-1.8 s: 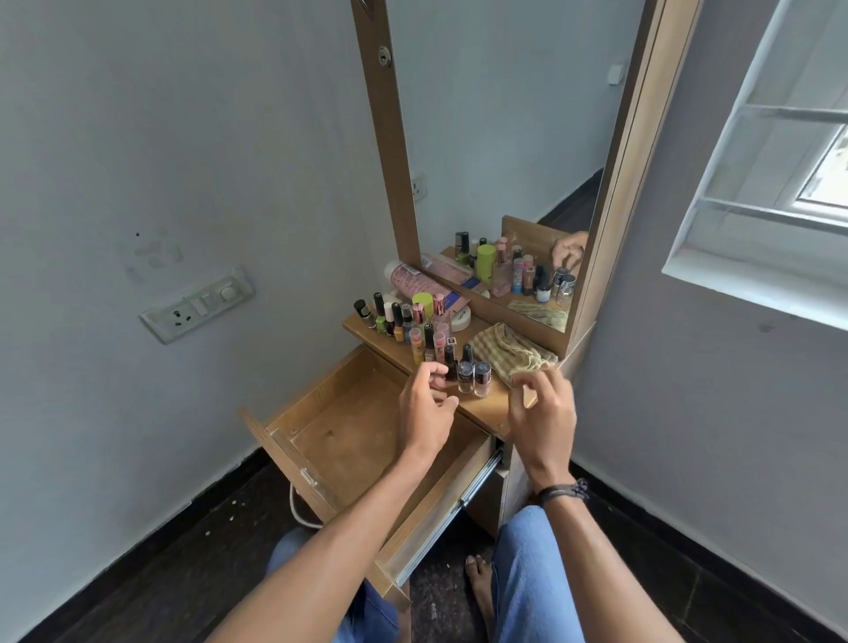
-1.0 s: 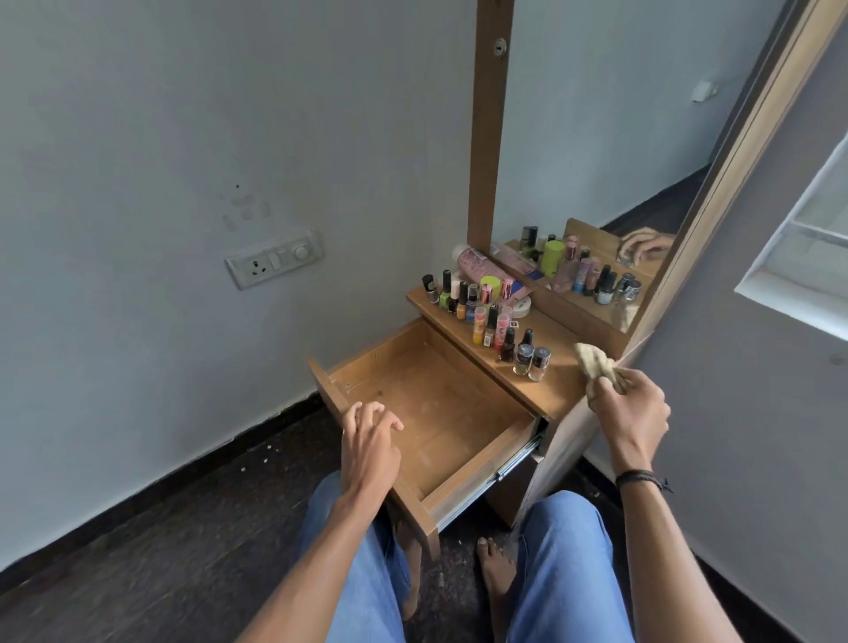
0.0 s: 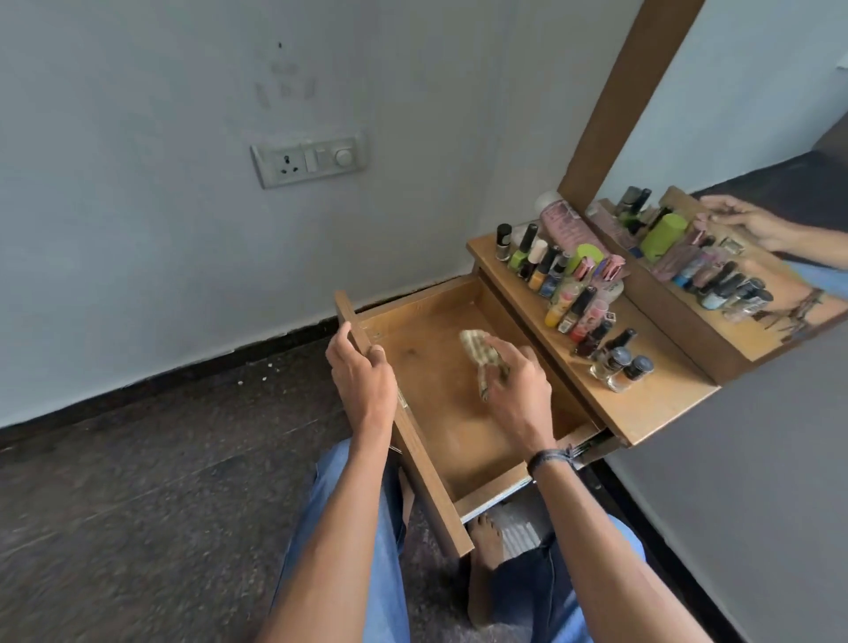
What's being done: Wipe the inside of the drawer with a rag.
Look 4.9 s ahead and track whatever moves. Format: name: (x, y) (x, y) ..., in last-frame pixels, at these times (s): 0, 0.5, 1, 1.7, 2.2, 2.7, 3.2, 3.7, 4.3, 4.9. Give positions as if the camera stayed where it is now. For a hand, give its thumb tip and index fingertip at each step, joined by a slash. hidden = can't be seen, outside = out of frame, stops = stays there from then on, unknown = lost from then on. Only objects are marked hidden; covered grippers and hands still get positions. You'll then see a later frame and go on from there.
green checked rag: (482, 355) (459, 319) (402, 344) (457, 315) (398, 345) (449, 328) (438, 347) (418, 370) (467, 364) (490, 381)
right hand: (493, 367)/(488, 337) (464, 335)/(456, 312) (389, 367)/(387, 342) (453, 326)/(462, 304) (394, 362)/(395, 342) (450, 341)/(453, 317) (435, 355)/(429, 331) (416, 395)/(413, 361) (479, 383)/(471, 347) (501, 397)/(502, 395)

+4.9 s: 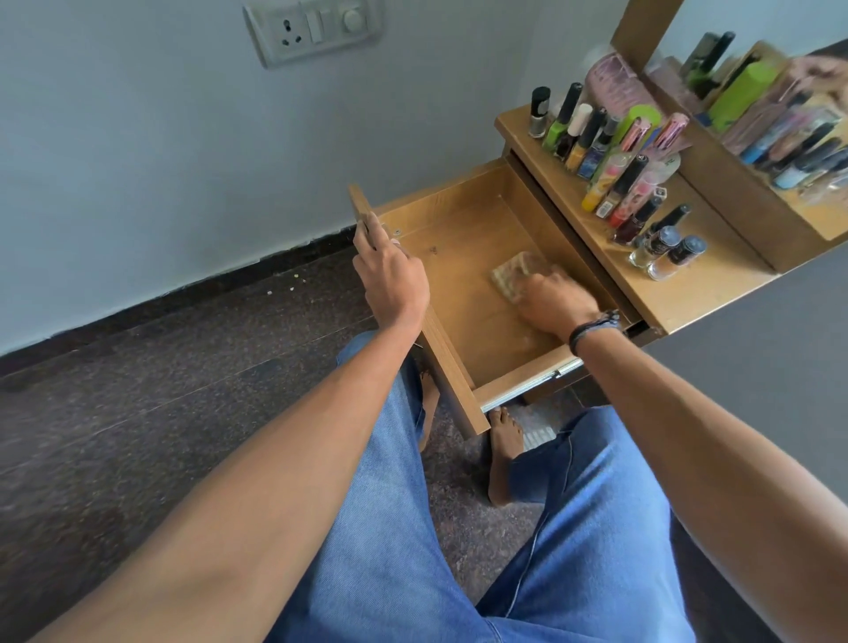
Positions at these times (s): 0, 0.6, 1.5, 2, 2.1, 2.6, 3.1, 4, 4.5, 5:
green checked rag: (517, 276) (484, 323) (532, 328) (509, 297) (534, 294) (460, 327) (538, 299) (537, 295) (461, 331) (528, 275)
right hand: (527, 292)/(528, 292) (474, 319)/(466, 299) (545, 293)/(536, 300) (526, 293)/(519, 289) (553, 291)/(550, 292) (483, 341)/(475, 339) (550, 298)/(548, 292) (563, 297)/(549, 295) (481, 352)/(466, 333) (549, 299)/(535, 292)

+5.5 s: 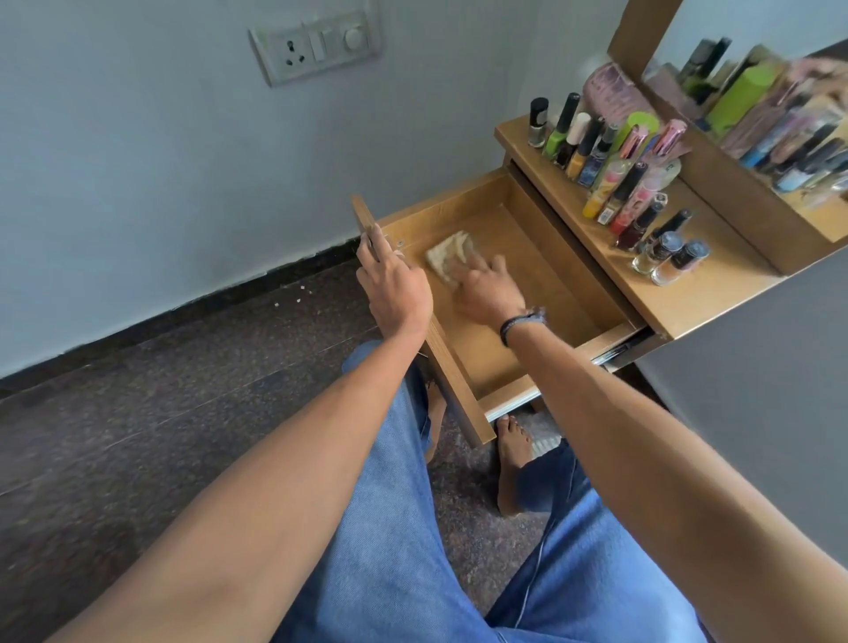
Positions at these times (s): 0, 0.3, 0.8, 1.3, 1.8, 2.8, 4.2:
green checked rag: (450, 255) (452, 313) (440, 290) (418, 256) (490, 229) (508, 265) (542, 305)
right hand: (467, 289)/(446, 262) (457, 330)/(452, 326) (450, 306)/(438, 301) (431, 266)/(417, 250) (500, 246)/(488, 218) (516, 287)/(502, 257) (562, 319)/(542, 304)

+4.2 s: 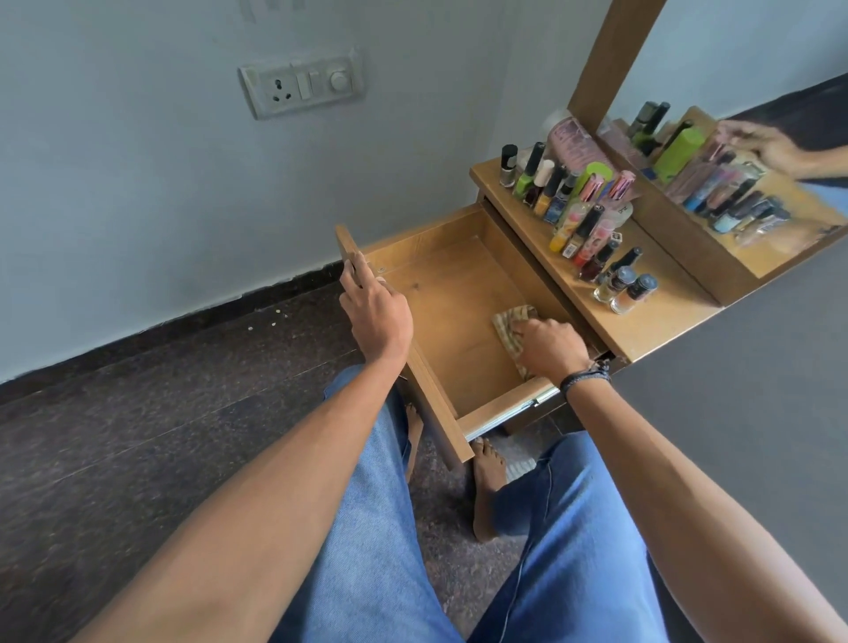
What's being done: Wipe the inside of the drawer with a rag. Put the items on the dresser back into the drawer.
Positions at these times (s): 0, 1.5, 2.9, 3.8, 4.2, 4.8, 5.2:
green checked rag: (514, 330) (715, 327) (674, 282) stops
clear nail polish bottle with wide dark cap: (615, 284) (615, 284) (615, 284) (615, 284) (600, 291) (461, 277) (461, 251)
peach nail polish bottle with wide dark cap: (635, 293) (635, 293) (635, 293) (637, 291) (618, 297) (512, 302) (494, 272)
left hand: (372, 283)/(351, 253) (464, 343)/(463, 316) (461, 344)/(465, 317) (604, 302)/(606, 264) (602, 302)/(591, 283) (471, 278)/(460, 273) (471, 250)/(461, 246)
right hand: (533, 344)/(514, 329) (707, 347)/(720, 305) (527, 363)/(522, 349) (635, 304)/(647, 264) (615, 311)/(624, 274) (509, 313)/(514, 281) (496, 284)/(495, 262)

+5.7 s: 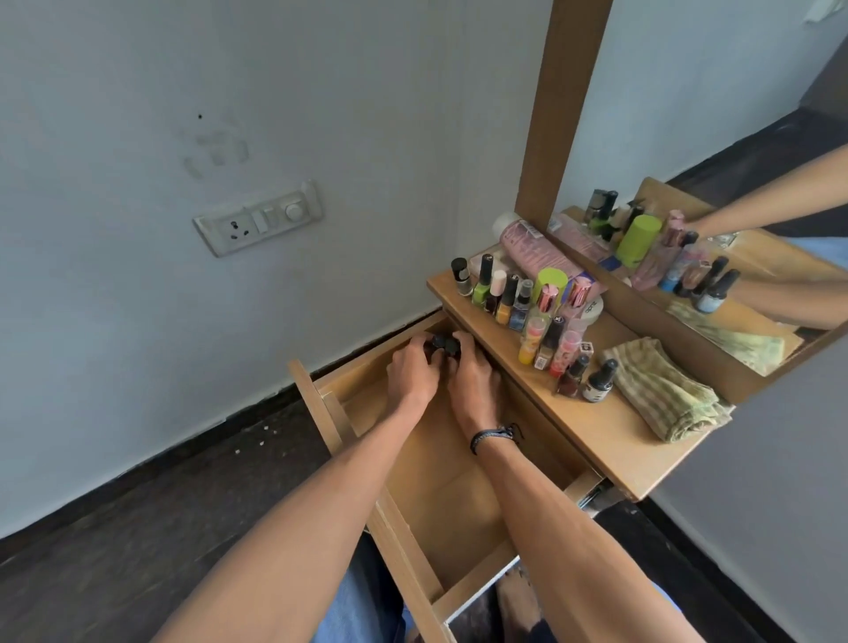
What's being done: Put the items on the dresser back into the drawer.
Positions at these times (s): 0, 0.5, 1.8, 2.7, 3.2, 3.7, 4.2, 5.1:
dark red nail polish bottle: (571, 378) (571, 378) (571, 378) (573, 387) (466, 403) (406, 398) (393, 395) (372, 389)
pale nail polish bottle with slim black cap: (599, 382) (599, 382) (599, 382) (592, 394) (506, 419) (457, 429) (425, 423) (400, 415)
left hand: (434, 349)/(431, 336) (426, 353)/(424, 347) (467, 380)/(475, 374) (571, 400)/(561, 375) (467, 409)/(463, 394) (403, 406)/(392, 389) (344, 405)/(345, 412) (372, 385)/(361, 385)
right hand: (456, 362)/(457, 336) (449, 358)/(455, 340) (601, 404)/(603, 393) (577, 409)/(585, 384) (495, 434)/(502, 407) (452, 445)/(454, 429) (430, 436)/(423, 431) (407, 428)/(399, 413)

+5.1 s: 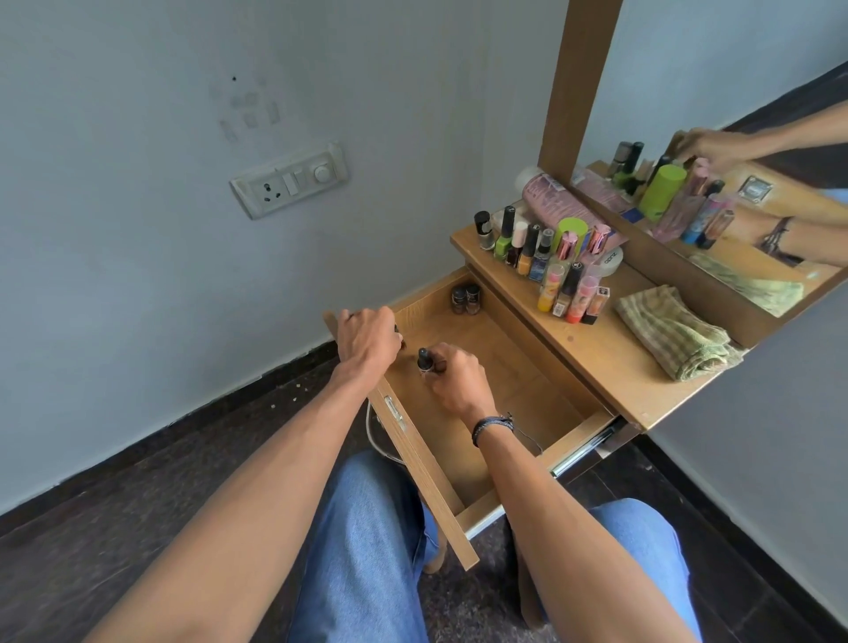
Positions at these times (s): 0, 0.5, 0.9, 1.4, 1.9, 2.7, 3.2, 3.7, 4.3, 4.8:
pale nail polish bottle with slim black cap: (425, 362) (423, 363) (418, 374) (409, 398) (496, 335) (498, 328) (499, 332) (499, 332) hidden hidden
left hand: (398, 334)/(389, 334) (393, 331)/(388, 319) (388, 340)/(394, 330) (386, 337)/(392, 329) (387, 337)/(392, 329) (386, 340)/(393, 331) (389, 340)/(394, 330) (448, 333)/(452, 312) (559, 294)/(555, 264) (548, 288)/(542, 281)
right hand: (431, 374)/(424, 360) (428, 375)/(424, 360) (427, 388)/(418, 380) (415, 410)/(409, 402) (490, 340)/(494, 338) (494, 335)/(500, 345) (512, 330)/(521, 350) (578, 308)/(616, 294) (571, 310)/(590, 278) (574, 313)/(580, 299)

